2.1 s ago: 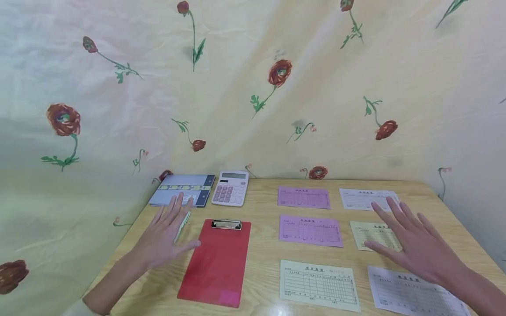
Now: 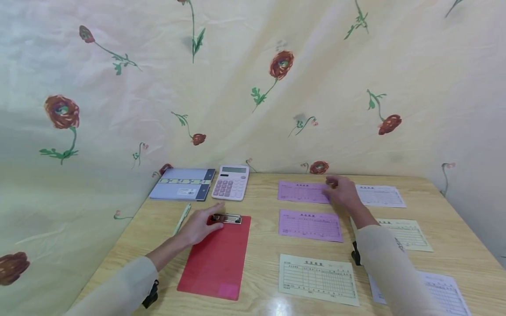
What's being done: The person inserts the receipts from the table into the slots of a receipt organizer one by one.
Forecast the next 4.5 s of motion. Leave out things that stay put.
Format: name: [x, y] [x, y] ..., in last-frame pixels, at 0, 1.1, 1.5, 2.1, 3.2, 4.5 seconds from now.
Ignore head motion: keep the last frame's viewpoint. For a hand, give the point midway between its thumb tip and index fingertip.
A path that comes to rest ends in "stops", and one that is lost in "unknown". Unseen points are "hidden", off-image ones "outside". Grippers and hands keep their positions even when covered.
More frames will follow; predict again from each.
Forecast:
purple receipt: [304, 192] [303, 191] [302, 191] [299, 187] [277, 182] [237, 249]
right hand: [333, 184] [332, 186] [331, 186] [327, 179] [307, 171] [264, 228]

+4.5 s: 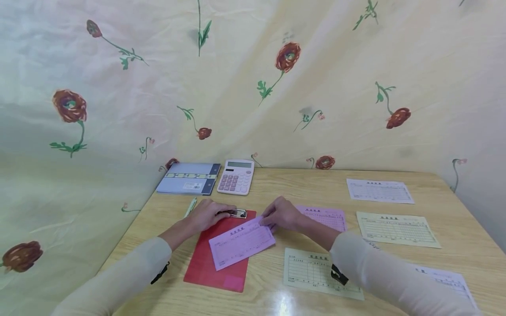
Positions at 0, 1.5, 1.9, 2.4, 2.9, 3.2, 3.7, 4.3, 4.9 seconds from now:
purple receipt: [242, 243] [225, 235] [224, 232] [225, 227] [227, 225] stops
right hand: [269, 222] [257, 224] [257, 223] [257, 222] stops

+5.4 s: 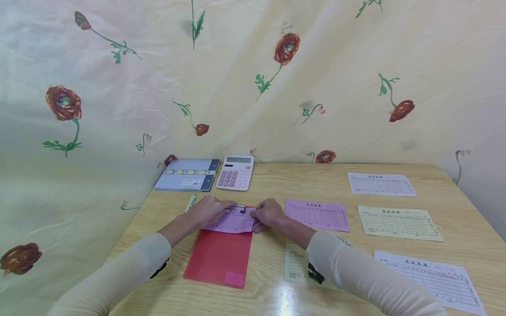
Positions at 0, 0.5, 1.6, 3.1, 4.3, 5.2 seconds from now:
right hand: [258, 215] [261, 212] [283, 189] [345, 206] [345, 208] [346, 202]

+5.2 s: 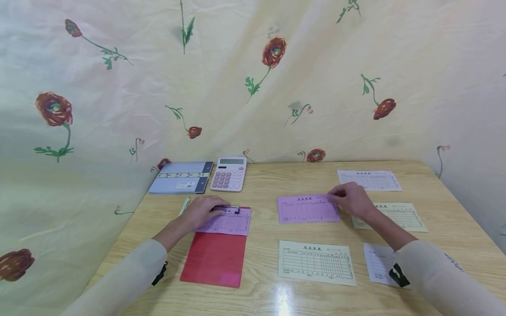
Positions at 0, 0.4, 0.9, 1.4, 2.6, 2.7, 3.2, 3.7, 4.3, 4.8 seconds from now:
purple receipt: [308, 209] [301, 208] [283, 206] [258, 222] [222, 234] [221, 233] [220, 231] [219, 229] [220, 225] [222, 224]
right hand: [335, 198] [328, 192] [310, 190] [287, 203] [251, 219] [250, 218] [250, 217] stops

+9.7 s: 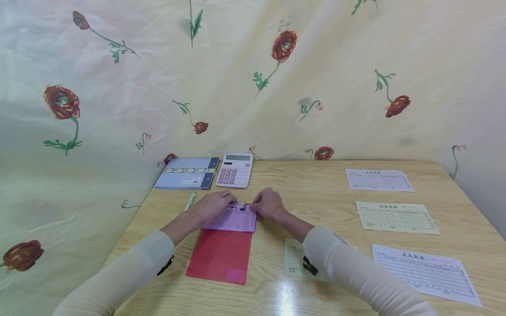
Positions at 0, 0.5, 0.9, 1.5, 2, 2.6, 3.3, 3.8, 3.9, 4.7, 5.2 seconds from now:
pale green receipt: [296, 259] [296, 259] [296, 259] [296, 259] [296, 259] [296, 259] [324, 260] [322, 257] [321, 257] [324, 253] [324, 247]
right hand: [260, 207] [278, 193] [304, 182] [345, 182] [355, 210] [357, 238] [358, 252] [356, 250] [355, 252] [356, 251] [358, 243]

